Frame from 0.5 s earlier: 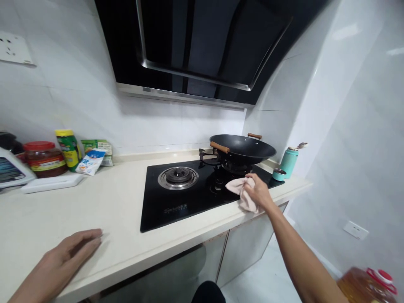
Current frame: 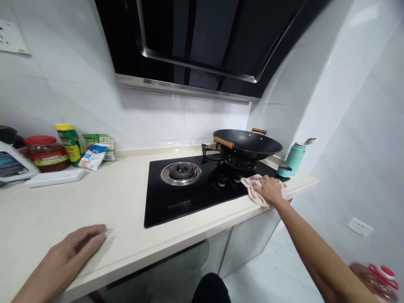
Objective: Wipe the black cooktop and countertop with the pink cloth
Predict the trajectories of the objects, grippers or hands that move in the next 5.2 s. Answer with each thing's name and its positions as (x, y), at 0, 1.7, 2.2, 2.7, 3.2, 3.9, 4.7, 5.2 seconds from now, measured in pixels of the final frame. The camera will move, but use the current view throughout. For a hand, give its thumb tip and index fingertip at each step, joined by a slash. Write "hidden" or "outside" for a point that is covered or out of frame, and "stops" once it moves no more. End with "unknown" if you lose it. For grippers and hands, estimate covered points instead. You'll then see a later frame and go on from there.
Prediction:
pink cloth: (258, 189) (161, 224) (178, 223) outside outside (115, 216) (33, 226) (115, 177)
left hand: (104, 235)/(106, 231) (184, 220)/(179, 196) (198, 224)/(193, 208) (44, 270)/(37, 254) outside (134, 206)/(127, 197) (73, 205)/(65, 200) (133, 169)/(126, 166)
right hand: (255, 185)/(257, 182) (191, 183)/(182, 183) (211, 197)/(209, 194) (210, 200)/(209, 198) (207, 206)/(208, 199) (207, 207)/(208, 200) (220, 216)/(214, 202) unknown

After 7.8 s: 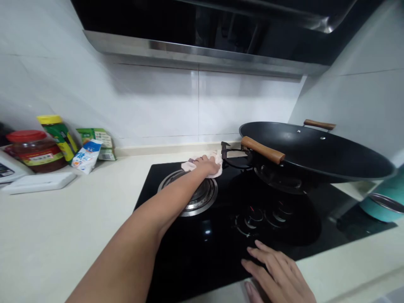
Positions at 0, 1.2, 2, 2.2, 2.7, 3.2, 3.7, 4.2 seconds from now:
pink cloth: (206, 165) (183, 232) (153, 258) (210, 280) outside outside (226, 194) (235, 190)
left hand: (221, 164)/(213, 158) (194, 245)/(195, 219) (177, 269)/(176, 228) outside/(239, 261) outside/(280, 263) (122, 257)/(141, 225) (141, 250)/(152, 243) (145, 250)/(156, 246)
right hand: (248, 282)/(242, 264) (254, 288)/(243, 269) (252, 290)/(245, 266) outside/(284, 268) outside/(267, 271) outside/(150, 292) (216, 191)/(221, 182) (224, 185)/(235, 178)

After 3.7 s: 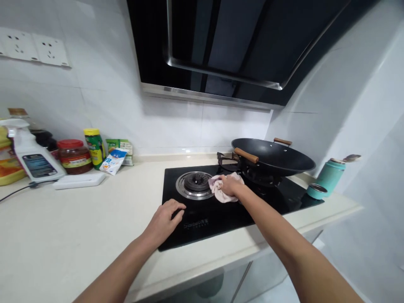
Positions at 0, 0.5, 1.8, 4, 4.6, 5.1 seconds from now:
pink cloth: (225, 187) (231, 185) (276, 215) hidden (228, 184) (211, 202)
right hand: (219, 185)/(221, 179) (223, 181)/(231, 177) (270, 208)/(270, 201) unknown

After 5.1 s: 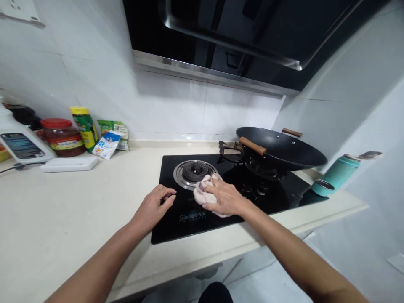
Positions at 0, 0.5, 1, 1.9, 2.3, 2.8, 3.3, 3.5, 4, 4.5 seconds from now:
pink cloth: (209, 194) (230, 205) (281, 198) (252, 196) (320, 266) (289, 198) (291, 197) (287, 200) (217, 223) (217, 176)
left hand: (175, 196)/(176, 195) (175, 198)/(175, 198) (177, 199)/(177, 199) (177, 201)/(177, 201) (179, 202)/(178, 202) (178, 201)/(178, 201) (179, 203)/(179, 202) (179, 204)/(179, 203) (177, 200)/(179, 200) (168, 190)/(172, 194)
right hand: (205, 208)/(203, 191) (237, 219)/(233, 207) (282, 186)/(280, 176) (253, 194)/(252, 187) (316, 249)/(302, 239) (292, 186)/(291, 181) (280, 187)/(290, 186) (279, 190)/(285, 189) (206, 221)/(207, 209) (216, 170)/(217, 158)

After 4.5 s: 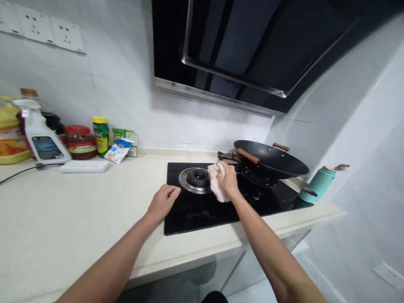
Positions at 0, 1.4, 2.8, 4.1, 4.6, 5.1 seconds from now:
pink cloth: (219, 181) hidden (196, 203) (175, 223) (216, 177) (222, 193)
left hand: (180, 189)/(181, 194) (183, 196)/(187, 186) (164, 180)/(168, 186) (178, 188)/(175, 194) (182, 191)/(182, 196) (178, 186)/(179, 189)

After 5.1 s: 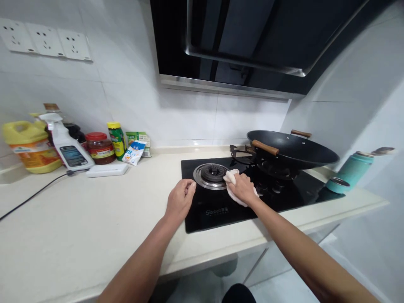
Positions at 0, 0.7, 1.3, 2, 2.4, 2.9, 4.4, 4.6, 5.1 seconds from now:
pink cloth: (238, 187) (186, 234) (260, 227) (308, 216) (219, 239) (145, 258) (175, 182) (173, 172) (179, 173)
left hand: (194, 184)/(195, 186) (179, 216)/(178, 215) (165, 225)/(165, 228) (169, 225)/(168, 227) (163, 229)/(166, 230) (117, 253)/(111, 237) (185, 179)/(183, 172) (183, 169)/(180, 167) unknown
right hand: (229, 182)/(233, 177) (168, 254)/(167, 225) (256, 225)/(254, 219) (299, 208)/(302, 207) (210, 241)/(209, 220) (134, 250)/(142, 236) (196, 187)/(193, 190) (191, 200)/(187, 205) (194, 203)/(189, 204)

